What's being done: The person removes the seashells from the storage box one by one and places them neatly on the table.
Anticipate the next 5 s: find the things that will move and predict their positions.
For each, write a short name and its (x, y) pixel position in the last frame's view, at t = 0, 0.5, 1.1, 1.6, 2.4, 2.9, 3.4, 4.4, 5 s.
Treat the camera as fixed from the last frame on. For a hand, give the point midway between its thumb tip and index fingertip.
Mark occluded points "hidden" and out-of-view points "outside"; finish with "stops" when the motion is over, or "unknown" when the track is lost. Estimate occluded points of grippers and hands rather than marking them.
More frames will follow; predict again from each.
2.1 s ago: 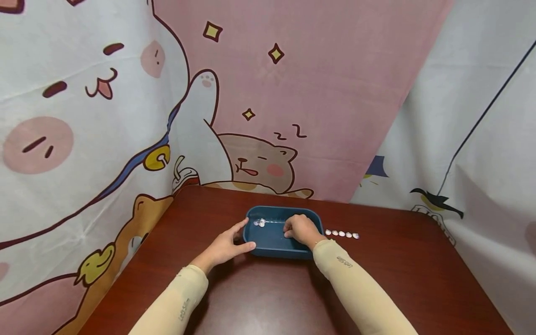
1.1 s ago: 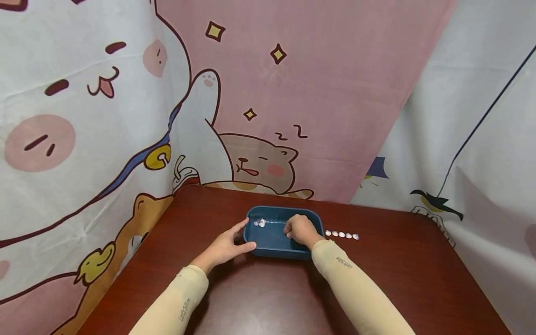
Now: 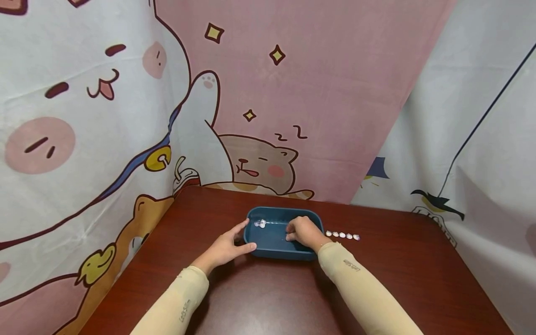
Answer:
small purple seashell: hidden hidden (286, 234) (345, 215) (363, 238) stops
right hand: (292, 236) (291, 237) (291, 233) (351, 216) (370, 241) (370, 237) (330, 211) (272, 231) (264, 232)

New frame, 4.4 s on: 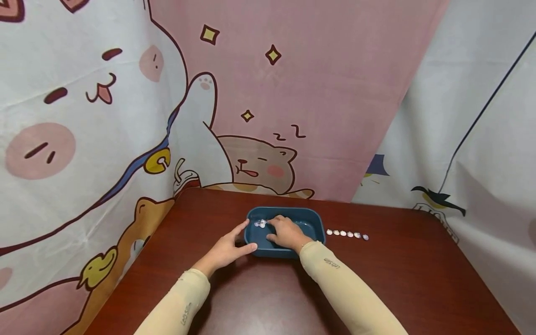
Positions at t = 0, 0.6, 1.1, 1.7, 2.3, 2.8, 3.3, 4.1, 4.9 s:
small white seashell: (262, 225) hidden hidden (269, 237) (266, 238) hidden hidden hidden (367, 233)
right hand: (273, 230) (265, 232) (271, 238) (270, 236) (269, 239) (270, 239) (270, 236) (319, 211) (374, 234)

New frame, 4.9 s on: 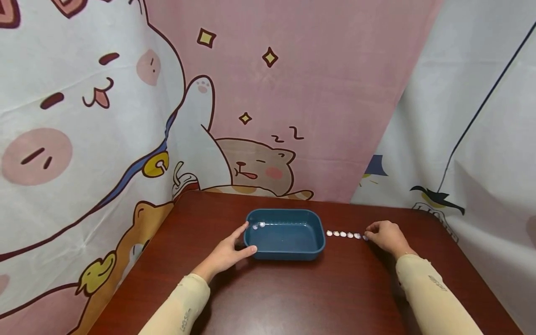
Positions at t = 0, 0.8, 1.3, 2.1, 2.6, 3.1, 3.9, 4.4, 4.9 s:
right hand: (374, 235) (373, 235) (373, 235) (337, 204) (300, 219) (286, 231) (280, 234) (272, 237) (265, 238)

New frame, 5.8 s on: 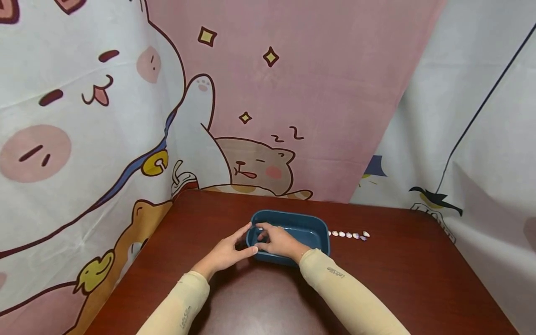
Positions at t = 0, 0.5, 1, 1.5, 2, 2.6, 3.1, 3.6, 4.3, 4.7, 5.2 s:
small lilac seashell: (260, 229) (261, 234) (262, 239) (262, 243) (263, 244) (372, 220) (372, 234) stops
right hand: (261, 236) (262, 235) (262, 243) (266, 246) (268, 241) (377, 217) (381, 232) (378, 227) (273, 230) (269, 230) (267, 234)

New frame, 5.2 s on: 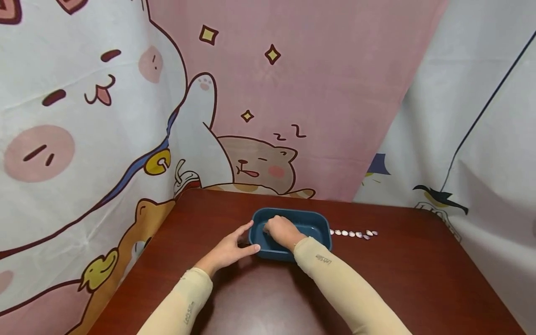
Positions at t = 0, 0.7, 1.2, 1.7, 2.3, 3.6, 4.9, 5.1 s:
small purple seashell: (366, 237) (366, 237) (366, 237) (366, 237) (366, 237) (365, 235) (374, 247) (372, 247)
small white seashell: hidden hidden (267, 235) (382, 230) (380, 236) hidden (379, 231) (379, 231)
right hand: (269, 233) (271, 239) (273, 231) (386, 227) (390, 237) (375, 237) (379, 248) (377, 248)

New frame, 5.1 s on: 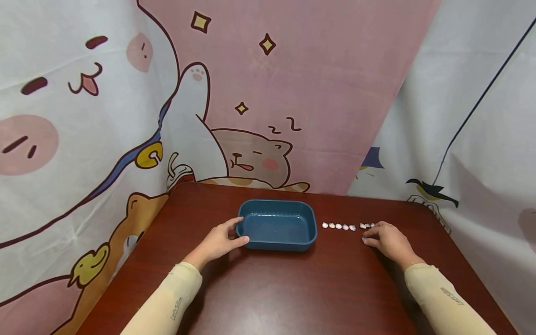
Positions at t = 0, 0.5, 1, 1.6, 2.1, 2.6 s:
small purple seashell: (365, 240) (360, 228) stops
right hand: (370, 241) (366, 229) (367, 229) (371, 222) (376, 229) unknown

